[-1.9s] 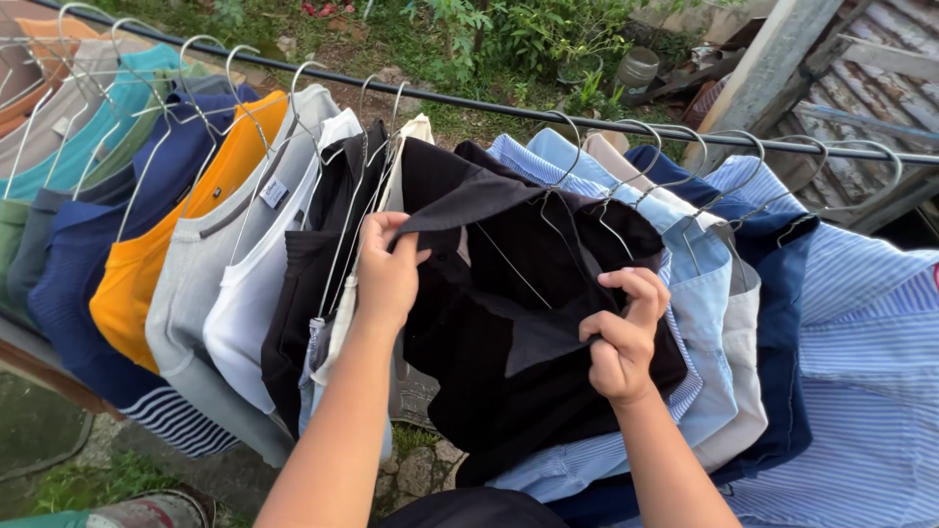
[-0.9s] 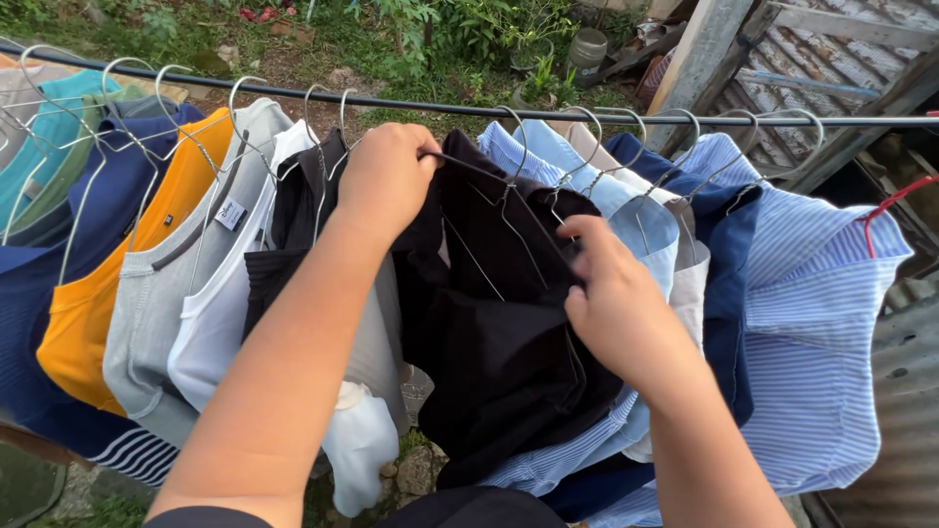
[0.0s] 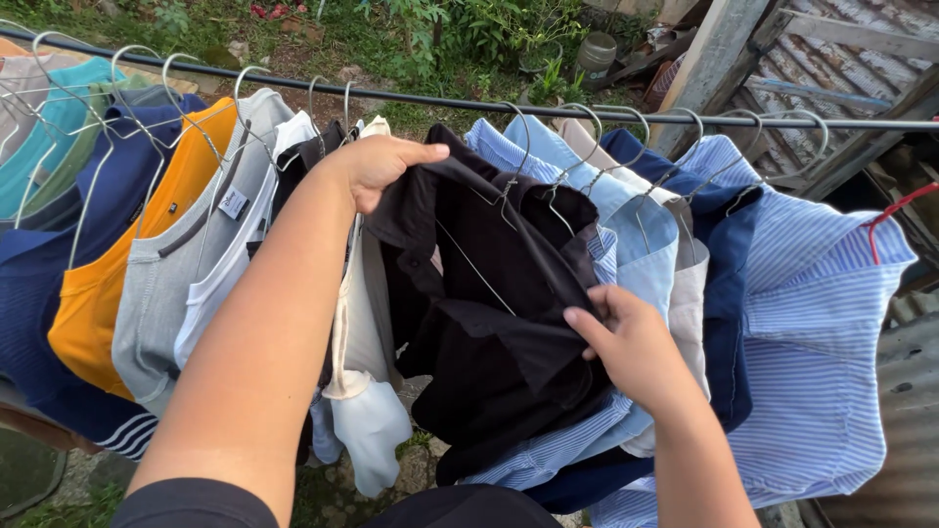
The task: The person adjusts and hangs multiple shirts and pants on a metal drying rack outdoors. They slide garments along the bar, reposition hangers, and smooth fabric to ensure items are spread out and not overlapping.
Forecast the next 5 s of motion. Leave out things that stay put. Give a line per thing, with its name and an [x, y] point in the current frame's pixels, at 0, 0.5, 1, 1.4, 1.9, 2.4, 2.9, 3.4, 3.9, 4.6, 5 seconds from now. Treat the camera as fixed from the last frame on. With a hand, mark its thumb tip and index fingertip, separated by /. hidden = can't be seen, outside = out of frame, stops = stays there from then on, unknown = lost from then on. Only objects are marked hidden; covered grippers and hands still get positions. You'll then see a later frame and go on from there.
black collared shirt: [499, 315] [509, 320] [502, 315] [510, 308] [500, 320] [496, 318] [495, 318] [447, 317] [425, 278] [403, 295] [411, 294]
left hand: [452, 157]/[454, 180] [444, 161]/[447, 171] [441, 173]/[448, 174] [438, 166]/[444, 168] [442, 171]/[435, 151] [432, 182]/[431, 157] [539, 225]/[520, 226] [463, 229]/[459, 231] [458, 316]/[446, 295] [431, 364]/[412, 351] [407, 380]/[454, 340]
right hand: [570, 315]/[573, 304] [626, 285]/[590, 271] [630, 279]/[598, 272] [630, 279]/[596, 276] [610, 284]/[589, 295] [618, 285]/[608, 296] [599, 284]/[593, 293] [499, 326]/[486, 337] [456, 340]/[458, 319] [443, 192]/[455, 199] [440, 179]/[447, 167]

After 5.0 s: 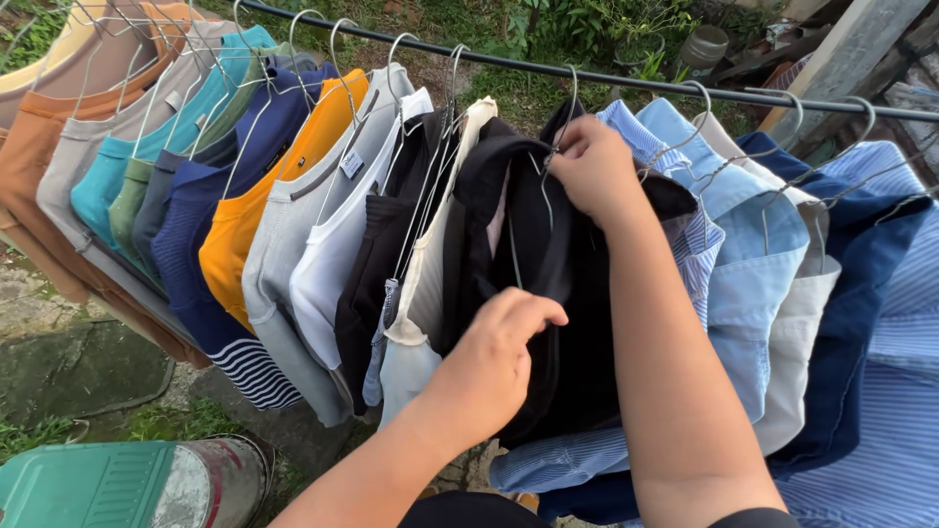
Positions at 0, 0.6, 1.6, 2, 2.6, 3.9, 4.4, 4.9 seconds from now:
black collared shirt: [511, 271] [512, 245] [503, 244] stops
black collared shirt: [590, 315] [590, 315] [590, 315] [607, 310] [647, 309] [664, 312] [638, 317] [637, 312]
left hand: [504, 353]/[558, 322] [556, 311]/[568, 298] [538, 291]/[533, 256] [609, 216]/[617, 170] [596, 129]/[607, 138] [629, 133]/[611, 152] [591, 147]/[559, 148] [594, 121]/[569, 117]
right hand: [549, 163]/[558, 151] [532, 116]/[535, 117] [556, 222]/[553, 196] [628, 264]/[664, 215] [693, 306]/[708, 278] [741, 297]/[699, 297] [698, 321]/[671, 328] [695, 324]/[670, 336]

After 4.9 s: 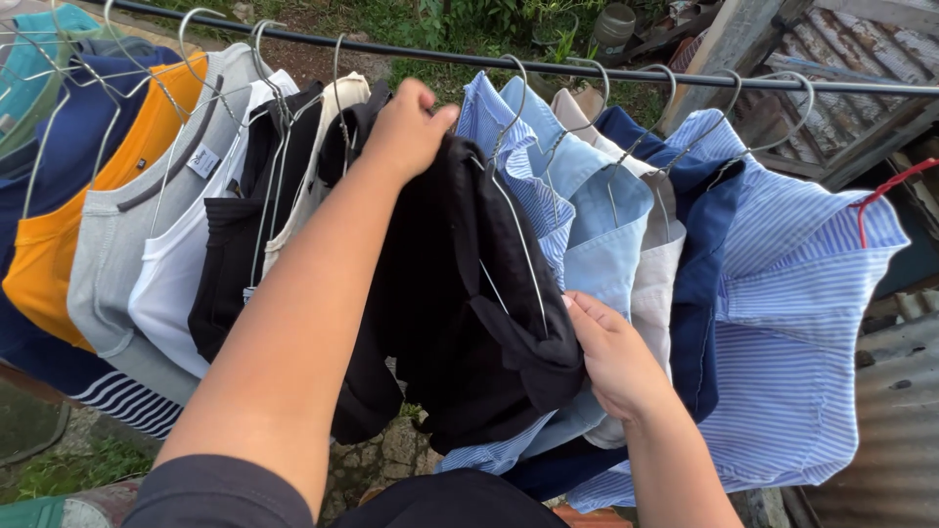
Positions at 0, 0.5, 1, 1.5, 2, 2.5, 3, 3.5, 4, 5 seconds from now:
black collared shirt: [484, 293] [477, 291] [451, 264] [428, 253] [423, 261] [435, 251] [433, 241] [438, 245] [433, 244] [421, 249]
left hand: [459, 105]/[438, 102] [451, 170]/[467, 143] [481, 341]/[459, 343] [437, 283]/[440, 301] [417, 294]/[418, 284] [395, 283]/[409, 276] [430, 288]/[430, 282] [413, 292]/[419, 284] [413, 294]/[415, 294] [412, 300]/[425, 287]
right hand: [563, 299]/[542, 312] [554, 324]/[535, 318] [500, 332]/[507, 305] [442, 352]/[447, 303] [460, 279]/[456, 259] [487, 143]/[480, 166] [453, 131]/[468, 154] [474, 122]/[475, 138] [471, 113]/[482, 123] [484, 113]/[469, 116]

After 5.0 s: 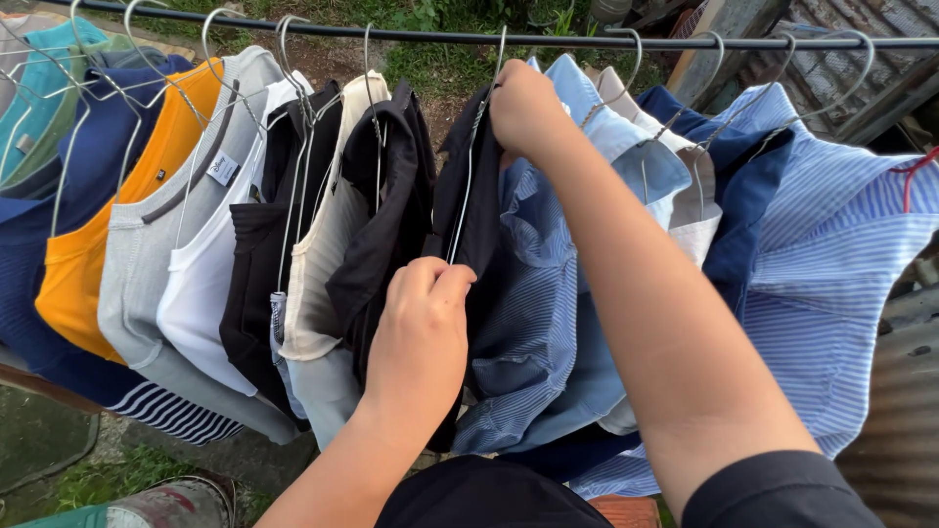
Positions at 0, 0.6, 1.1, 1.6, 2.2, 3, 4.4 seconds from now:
black collared shirt: [381, 235] [381, 235] [381, 235] [369, 232] [374, 251] [378, 263] [378, 263]
black collared shirt: [462, 242] [461, 252] [452, 271] [426, 276] [415, 281] [406, 296] [445, 280]
light blue collared shirt: [594, 352] [594, 352] [594, 352] [594, 352] [594, 352] [594, 352] [613, 307]
cream sleeveless top: [320, 257] [320, 257] [320, 257] [320, 257] [331, 188] [337, 291] [337, 291]
left hand: [459, 295]/[472, 281] [488, 316]/[453, 296] [409, 251]/[369, 209] [367, 237]/[365, 185] [339, 209]/[324, 164] [305, 70]/outside [521, 244]/[540, 194]
right hand: [513, 98]/[497, 102] [468, 127]/[481, 113] [465, 187]/[461, 179] [421, 195]/[425, 165] [407, 183]/[420, 130] [365, 153]/[364, 113] [657, 293]/[679, 260]

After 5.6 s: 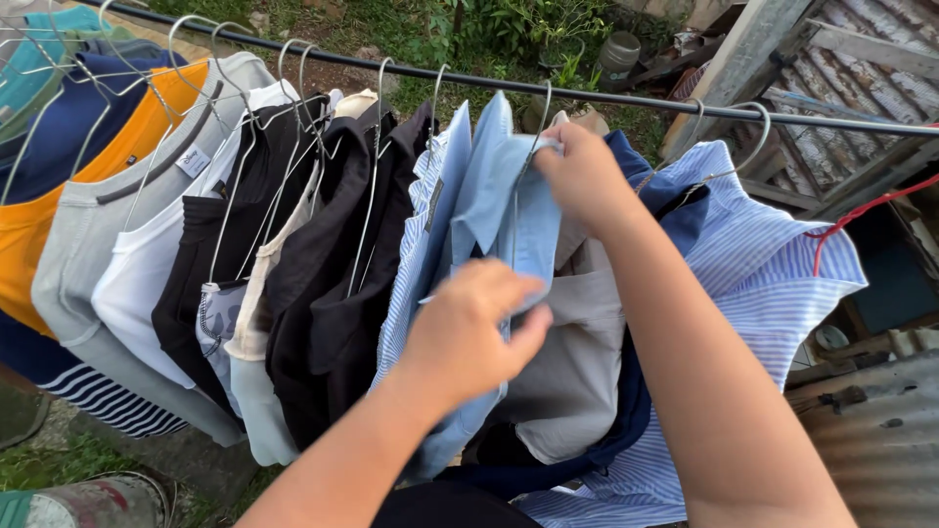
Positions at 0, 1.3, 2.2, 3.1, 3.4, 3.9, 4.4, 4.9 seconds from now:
light blue collared shirt: [506, 264] [497, 336] [506, 325] [495, 327] [489, 335] [471, 311] [463, 292] [471, 290]
left hand: [528, 298]/[535, 285] [489, 169]/[475, 174] [487, 161]/[480, 181] [470, 180]/[462, 146] [494, 265]/[487, 223] [518, 340]/[493, 282] [496, 352]/[474, 355] [504, 365]/[468, 359]
right hand: [534, 166]/[535, 152] [558, 292]/[545, 290] [625, 341]/[601, 309] [591, 326]/[561, 319] [564, 350]/[561, 316] [538, 296]/[540, 297] [522, 238]/[537, 234] [531, 216]/[512, 214]

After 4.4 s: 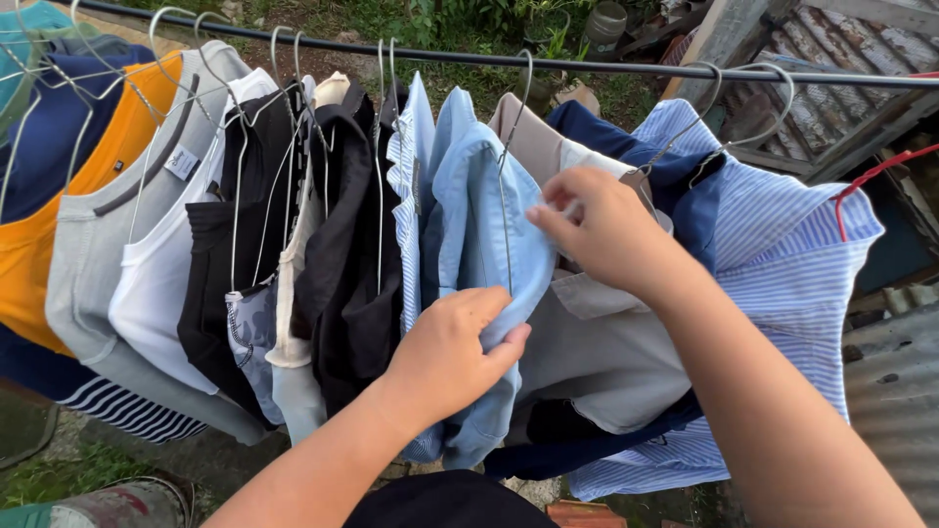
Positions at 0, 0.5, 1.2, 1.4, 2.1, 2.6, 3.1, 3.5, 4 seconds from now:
light blue collared shirt: [484, 271] [491, 270] [474, 263] [471, 271] [474, 294] [481, 293] [471, 289] [451, 287] [456, 278]
left hand: [524, 327]/[502, 331] [532, 339]/[499, 335] [509, 303]/[491, 304] [494, 263]/[478, 262] [445, 140]/[460, 140] [438, 117]/[460, 102] [439, 120]/[447, 124] [427, 143]/[469, 116] [474, 265]/[430, 192]
right hand: [540, 214]/[553, 209] [545, 192]/[525, 192] [487, 202]/[493, 200] [491, 211]/[494, 216] [502, 273]/[532, 287] [541, 291]/[563, 323] [521, 264]/[546, 294] [511, 249]/[515, 270] [478, 200]/[487, 210]

